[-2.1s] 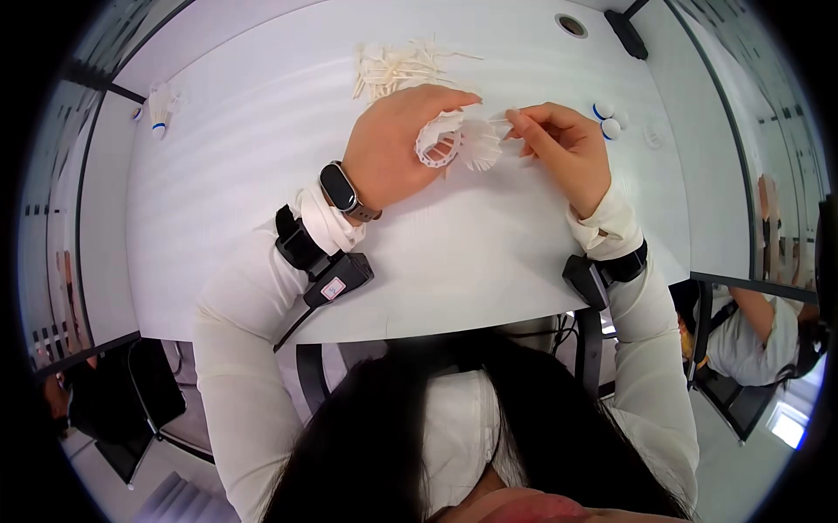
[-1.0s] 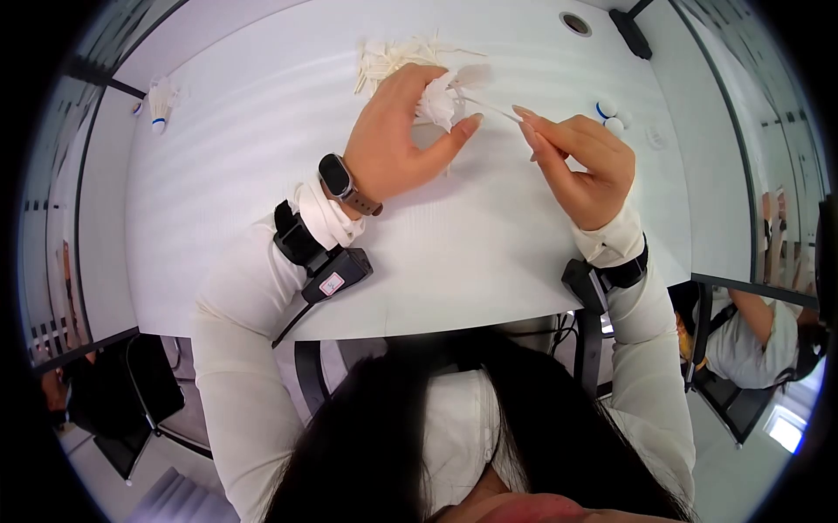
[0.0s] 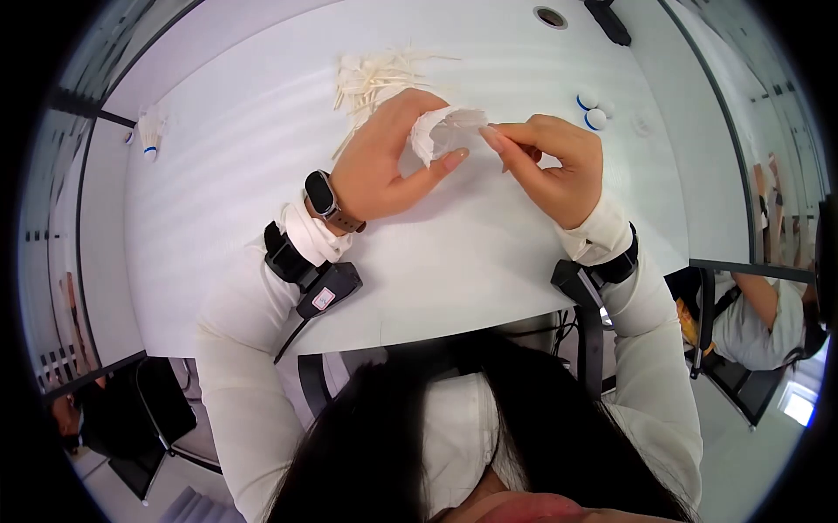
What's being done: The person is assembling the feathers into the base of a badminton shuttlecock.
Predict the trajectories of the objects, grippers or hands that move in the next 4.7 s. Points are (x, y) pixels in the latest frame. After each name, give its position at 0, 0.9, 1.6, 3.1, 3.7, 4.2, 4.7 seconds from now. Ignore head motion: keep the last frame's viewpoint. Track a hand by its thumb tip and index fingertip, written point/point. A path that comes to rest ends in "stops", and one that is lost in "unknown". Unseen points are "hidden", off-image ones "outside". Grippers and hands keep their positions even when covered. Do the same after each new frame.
partly feathered white shuttlecock frame: (439, 132) (447, 142) (411, 106) (387, 82) (404, 104) (423, 125) (429, 139)
white feather: hidden hidden hidden hidden (456, 122) (476, 142) (503, 119)
pile of white feathers: (377, 78) (377, 78) (377, 78) (441, 84) (438, 77) stops
left hand: (455, 157)/(453, 114) (458, 166)/(458, 122) (436, 124)/(423, 87) (416, 103)/(408, 71) (425, 123)/(419, 92) (439, 146)/(442, 107) (446, 161)/(443, 129)
right hand: (492, 144)/(489, 134) (486, 150)/(487, 151) (492, 155)/(488, 130) (461, 179)/(460, 138) (484, 140)/(466, 123) (483, 149)/(484, 128) (486, 133)/(485, 121)

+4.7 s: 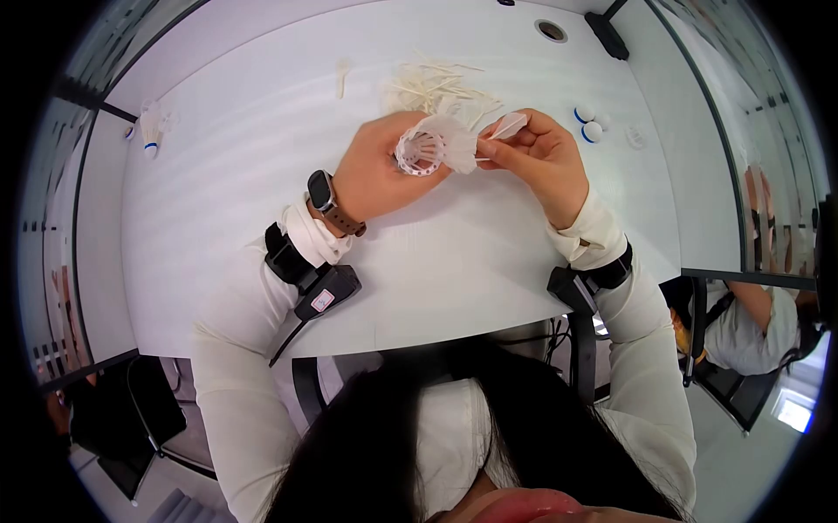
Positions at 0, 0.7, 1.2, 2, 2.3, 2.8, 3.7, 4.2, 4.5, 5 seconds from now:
partly feathered white shuttlecock frame: (431, 146) (435, 155) (431, 155) (429, 150) (426, 143) (423, 126) (430, 121) (426, 121) (431, 132) (432, 131)
white feather: (503, 129) (496, 125) (502, 125) (498, 133) (487, 134) (488, 122) (475, 133) (471, 134) (471, 145) (476, 145)
left hand: (447, 169)/(445, 137) (446, 171)/(447, 144) (436, 169)/(444, 146) (438, 166)/(442, 140) (440, 160)/(442, 130) (451, 146)/(437, 102) (454, 145)/(443, 106) (449, 145)/(436, 108) (442, 148)/(435, 111) (449, 154)/(440, 116)
right hand: (487, 142)/(486, 130) (499, 124)/(491, 129) (515, 111)/(502, 121) (513, 106)/(484, 125) (505, 117)/(484, 134) (513, 111)/(493, 122) (498, 153)/(488, 129) (489, 155)/(487, 138) (484, 160)/(479, 148) (483, 160)/(485, 154)

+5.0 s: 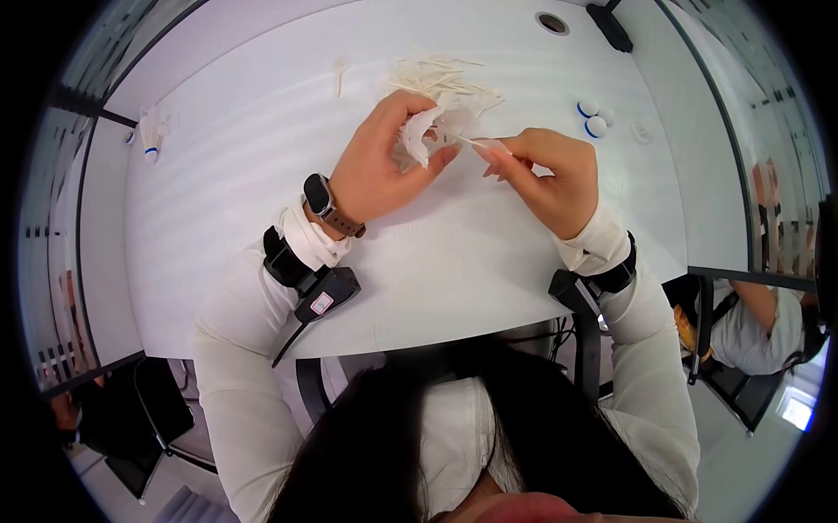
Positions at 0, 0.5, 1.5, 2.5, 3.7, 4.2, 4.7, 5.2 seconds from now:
partly feathered white shuttlecock frame: (429, 131) (439, 145) (437, 150) (396, 100) (407, 132) (405, 128) (397, 128) (391, 128)
left hand: (448, 154)/(437, 114) (454, 168)/(448, 128) (448, 167)/(452, 130) (420, 109)/(397, 84) (437, 151)/(431, 115) (422, 143)/(427, 117) (425, 142)/(427, 117) (431, 133)/(428, 118)
right hand: (481, 160)/(484, 153) (474, 168)/(479, 168) (467, 169)/(474, 171) (452, 195)/(448, 140) (469, 196)/(450, 142) (473, 188)/(457, 148) (502, 147)/(504, 99) (486, 143)/(488, 131)

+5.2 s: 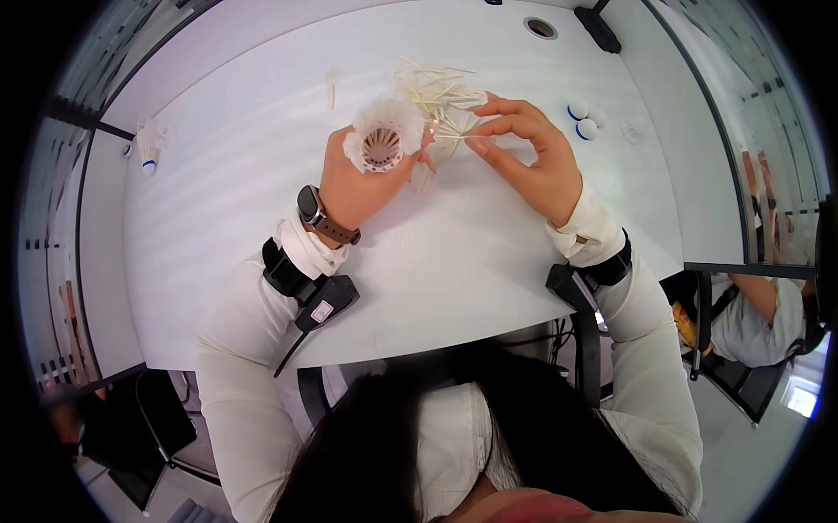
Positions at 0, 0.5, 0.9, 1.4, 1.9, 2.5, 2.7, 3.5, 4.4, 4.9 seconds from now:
partly feathered white shuttlecock frame: (384, 137) (397, 149) (421, 170) (420, 172) (412, 152) (421, 140) (424, 143) (415, 160) (418, 165) (421, 172)
white feather: (461, 136) (466, 143) (467, 158) (479, 152) (484, 139) (472, 156) (472, 150) (463, 167) (457, 168) (453, 171)
left hand: (423, 141)/(420, 127) (434, 156)/(437, 130) (428, 180)/(435, 153) (431, 181)/(432, 161) (427, 164)/(424, 154) (425, 162)/(431, 122) (425, 168)/(431, 123) (427, 167)/(421, 138) (429, 173)/(425, 146) (431, 181)/(431, 153)
right hand: (477, 149)/(479, 137) (480, 144)/(481, 146) (475, 150)/(479, 159) (483, 140)/(495, 153) (495, 130)/(502, 148) (492, 162)/(503, 166) (490, 160)/(504, 162) (474, 182)/(489, 184) (474, 182)/(492, 188) (462, 186)/(471, 185)

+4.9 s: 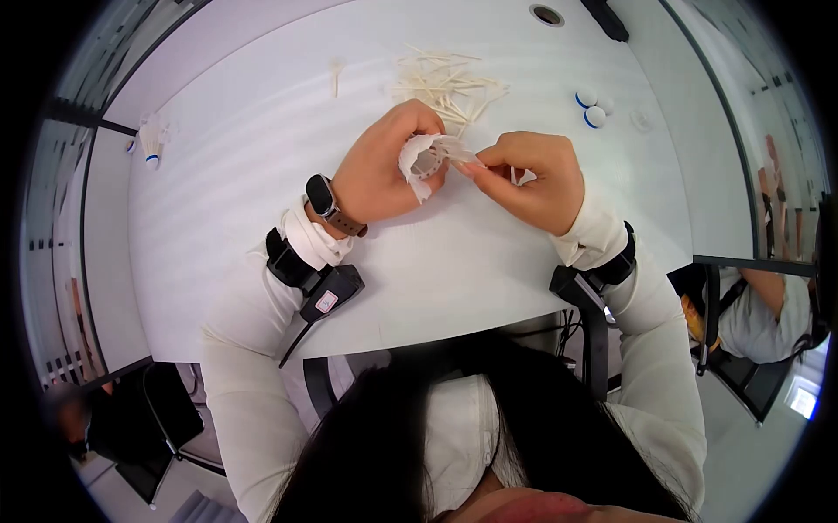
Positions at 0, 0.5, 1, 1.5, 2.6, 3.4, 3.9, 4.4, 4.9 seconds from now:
partly feathered white shuttlecock frame: (427, 160) (428, 161) (428, 161) (427, 163) (432, 165) (382, 109) (381, 109) (385, 108) (405, 119)
left hand: (438, 169)/(436, 140) (439, 169)/(438, 141) (437, 167)/(438, 141) (441, 166)/(438, 142) (441, 169)/(443, 145) (409, 116)/(390, 72) (414, 115)/(395, 79) (416, 117)/(406, 75) (426, 136)/(425, 77)
right hand: (469, 173)/(478, 172) (464, 172)/(473, 174) (464, 170)/(471, 174) (464, 169)/(474, 173) (463, 169)/(469, 168) (456, 182)/(464, 121) (475, 159)/(468, 121) (498, 133)/(484, 95) (486, 153)/(466, 106)

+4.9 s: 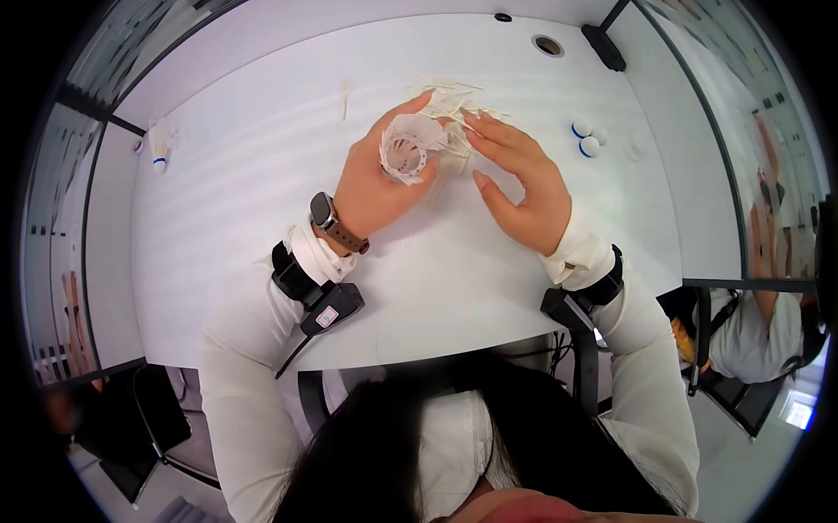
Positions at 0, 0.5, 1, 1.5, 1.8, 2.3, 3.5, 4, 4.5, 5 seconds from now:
partly feathered white shuttlecock frame: (410, 146) (412, 156) (430, 191) (426, 193) (430, 197) (431, 210) (424, 182) (424, 162) (430, 172) (433, 178)
white feather: hidden hidden (458, 133) (460, 154) (466, 163) (471, 163) (490, 154) (493, 165) (479, 175) (476, 178)
left hand: (429, 164)/(431, 106) (432, 171)/(440, 119) (436, 190)/(465, 141) (437, 195)/(454, 172) (437, 199)/(457, 177) (439, 210)/(454, 198) (450, 187)/(447, 164) (449, 182)/(430, 138) (449, 194)/(448, 156) (452, 192)/(451, 155)
right hand: (484, 181)/(468, 136) (485, 181)/(465, 158) (505, 166)/(485, 149) (493, 173)/(481, 156) (481, 169)/(481, 130) (477, 177)/(463, 147) (485, 148)/(489, 163) (496, 166)/(506, 169) (488, 183)/(495, 184) (481, 189)/(493, 190)

